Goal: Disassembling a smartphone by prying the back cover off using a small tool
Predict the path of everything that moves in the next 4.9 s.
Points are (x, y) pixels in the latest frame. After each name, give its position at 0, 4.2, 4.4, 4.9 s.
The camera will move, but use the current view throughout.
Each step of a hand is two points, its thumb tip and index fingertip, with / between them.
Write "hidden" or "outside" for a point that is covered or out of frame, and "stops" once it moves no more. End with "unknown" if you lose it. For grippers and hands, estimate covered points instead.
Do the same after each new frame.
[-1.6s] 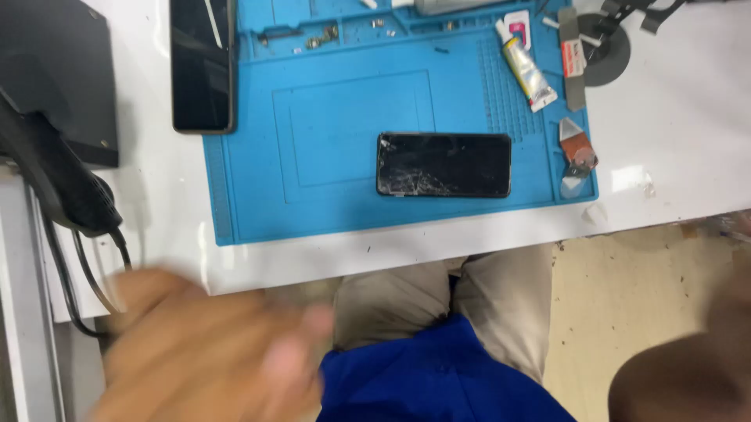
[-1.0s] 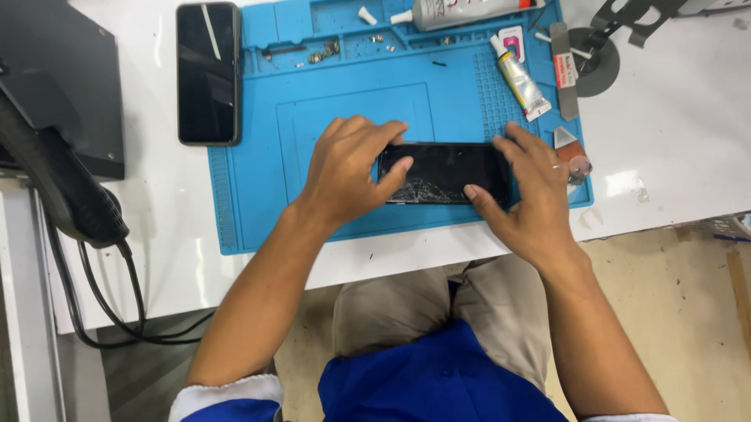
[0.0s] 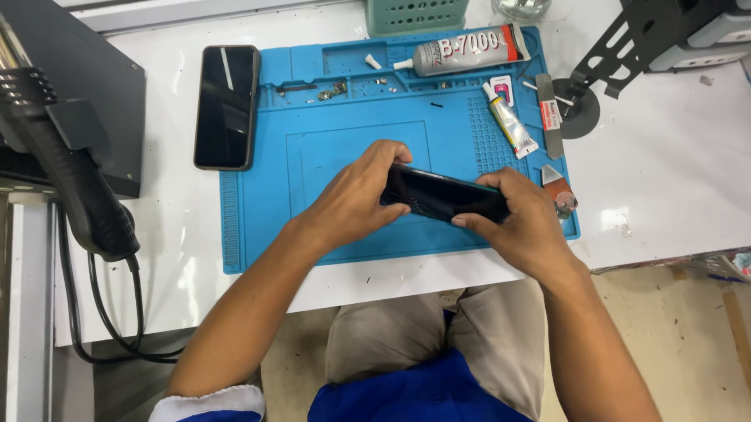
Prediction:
black smartphone with cracked screen: (445, 196) (425, 191) stops
left hand: (402, 214)/(407, 154) (430, 175)/(435, 171) (428, 169)/(440, 166) (429, 172)/(440, 165)
right hand: (460, 224)/(473, 187) (690, 230)/(685, 225) (517, 188)/(514, 163) (460, 181)/(454, 178)

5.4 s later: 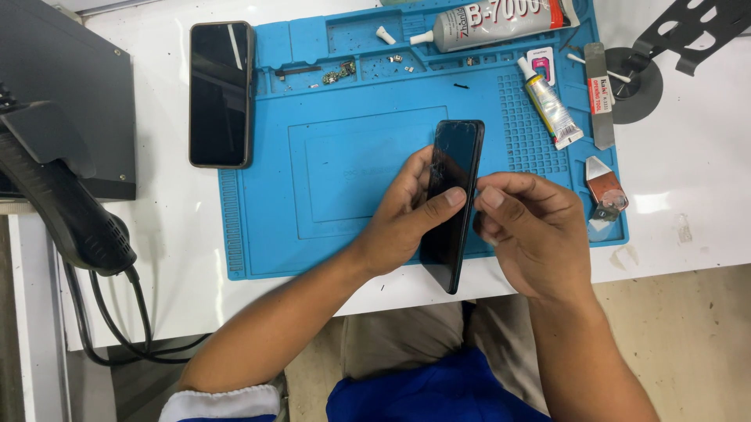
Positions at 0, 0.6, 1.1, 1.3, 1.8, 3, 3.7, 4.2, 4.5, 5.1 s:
black smartphone with cracked screen: (453, 205) (456, 207) (457, 205) (457, 206) (458, 208) (461, 211) (454, 214) (438, 215) stops
left hand: (463, 191)/(462, 148) (467, 193)/(462, 147) (468, 193)/(461, 146) (470, 192)/(463, 145) (469, 194)/(461, 146) (474, 202)/(464, 147) (466, 197)/(470, 154) (442, 186)/(469, 207) (433, 178)/(466, 208) (437, 185)/(466, 212)
right hand: (488, 193)/(484, 186) (487, 194)/(487, 188) (486, 193)/(489, 190) (487, 193)/(488, 190) (490, 189)/(490, 187) (480, 189)/(495, 174) (473, 198)/(489, 172) (457, 178)/(469, 180) (431, 202)/(459, 183) (458, 175)/(465, 190)

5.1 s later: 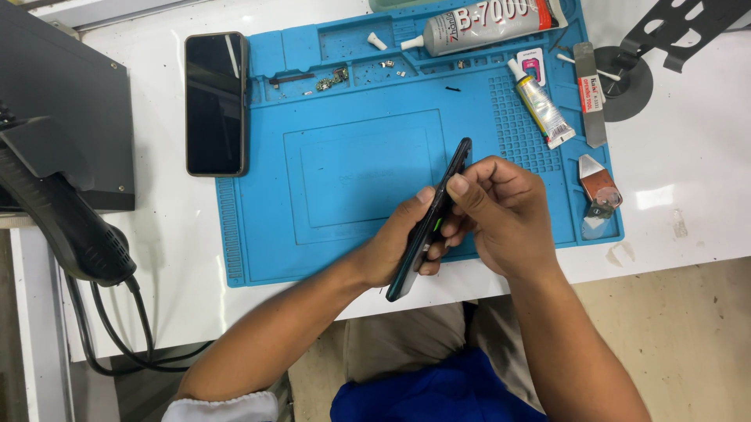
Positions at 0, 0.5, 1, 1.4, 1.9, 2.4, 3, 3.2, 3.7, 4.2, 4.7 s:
black smartphone with cracked screen: (431, 219) (438, 228) (425, 231) (431, 126) (401, 159) (411, 165) (412, 166) (409, 165) (412, 166) (401, 157) (399, 154)
left hand: (432, 188)/(462, 215) (447, 194)/(478, 200) (429, 225)/(440, 158) (402, 144)/(420, 136) (413, 160)/(410, 151) (420, 169)/(416, 154) (417, 168)/(411, 155) (416, 168)/(410, 155) (420, 170)/(414, 157) (412, 160)/(404, 148) (414, 157)/(395, 144)
right hand: (451, 179)/(459, 193) (465, 182)/(466, 201) (483, 177)/(460, 156) (459, 193)/(485, 152) (443, 242)/(439, 219) (438, 233)/(432, 229) (443, 234)/(438, 234) (439, 233)/(434, 232) (438, 232)/(433, 232) (437, 218)/(429, 223) (454, 207)/(453, 216)

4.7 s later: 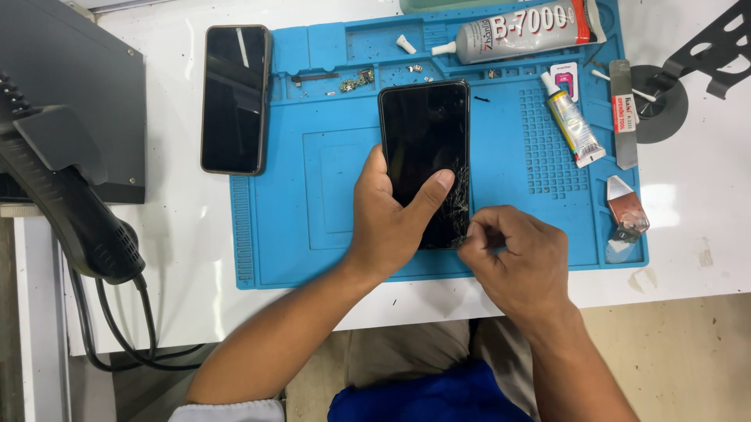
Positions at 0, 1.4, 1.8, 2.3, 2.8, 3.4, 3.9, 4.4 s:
black smartphone with cracked screen: (426, 165) (432, 171) (430, 170) (422, 164) (401, 150) (414, 156) (425, 170) (429, 173)
small SIM card tray: hidden hidden (470, 217) (480, 215) (442, 101) (448, 101) stops
left hand: (446, 171)/(425, 155) (455, 169)/(433, 158) (451, 163)/(429, 156) (441, 163)/(425, 143) (411, 146)/(405, 127) (441, 167)/(424, 149) (453, 185)/(434, 155) (459, 191)/(438, 158)
right hand: (478, 222)/(476, 231) (479, 230)/(470, 214) (479, 219)/(466, 208) (501, 210)/(486, 198) (464, 95)/(455, 89) (469, 222)/(460, 217) (466, 242)/(463, 240) (467, 246)/(463, 244)

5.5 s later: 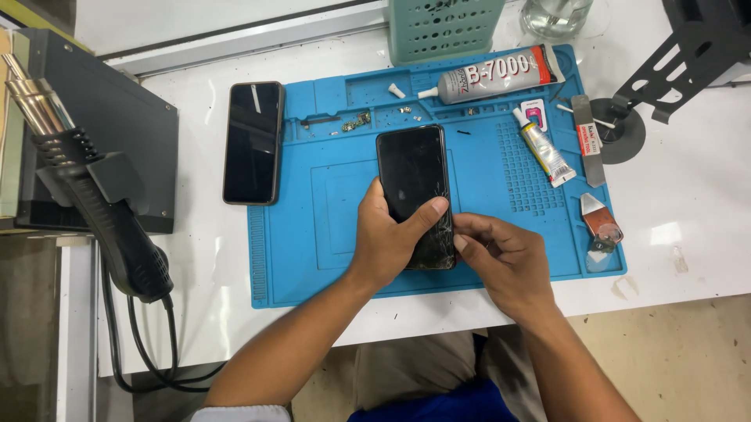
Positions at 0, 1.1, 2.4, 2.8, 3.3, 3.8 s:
black smartphone with cracked screen: (417, 197) (419, 201) (435, 207) stops
left hand: (441, 202)/(420, 183) (447, 202)/(424, 188) (441, 200)/(430, 206) (304, 162)/(263, 133) (276, 143)/(214, 110) (278, 146)/(207, 97)
right hand: (455, 237)/(451, 219) (460, 243)/(459, 215) (466, 234)/(463, 205) (473, 236)/(472, 207) stops

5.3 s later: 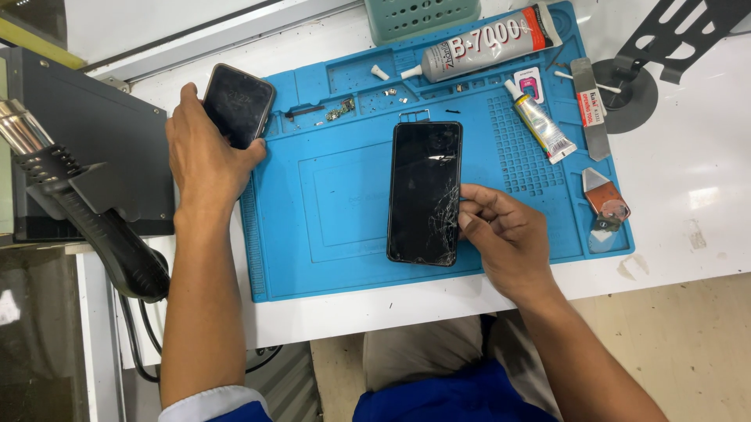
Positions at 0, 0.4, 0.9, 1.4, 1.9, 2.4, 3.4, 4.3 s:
black smartphone with cracked screen: (425, 193) (425, 194) (425, 194) (426, 194) (426, 196) (415, 199) (407, 208) (420, 221)
left hand: (259, 152)/(190, 88) (258, 152)/(190, 91) (257, 153)/(193, 91) (258, 146)/(194, 96) (312, 151)/(260, 117) (423, 194)/(403, 168) (421, 190)/(402, 183) (434, 204)/(413, 193)
right hand: (461, 216)/(458, 187) (462, 216)/(459, 187) (462, 216)/(459, 186) (464, 218)/(461, 187) (465, 219)/(463, 187) (457, 225)/(452, 192) (450, 205)/(445, 155) (471, 190)/(468, 154)

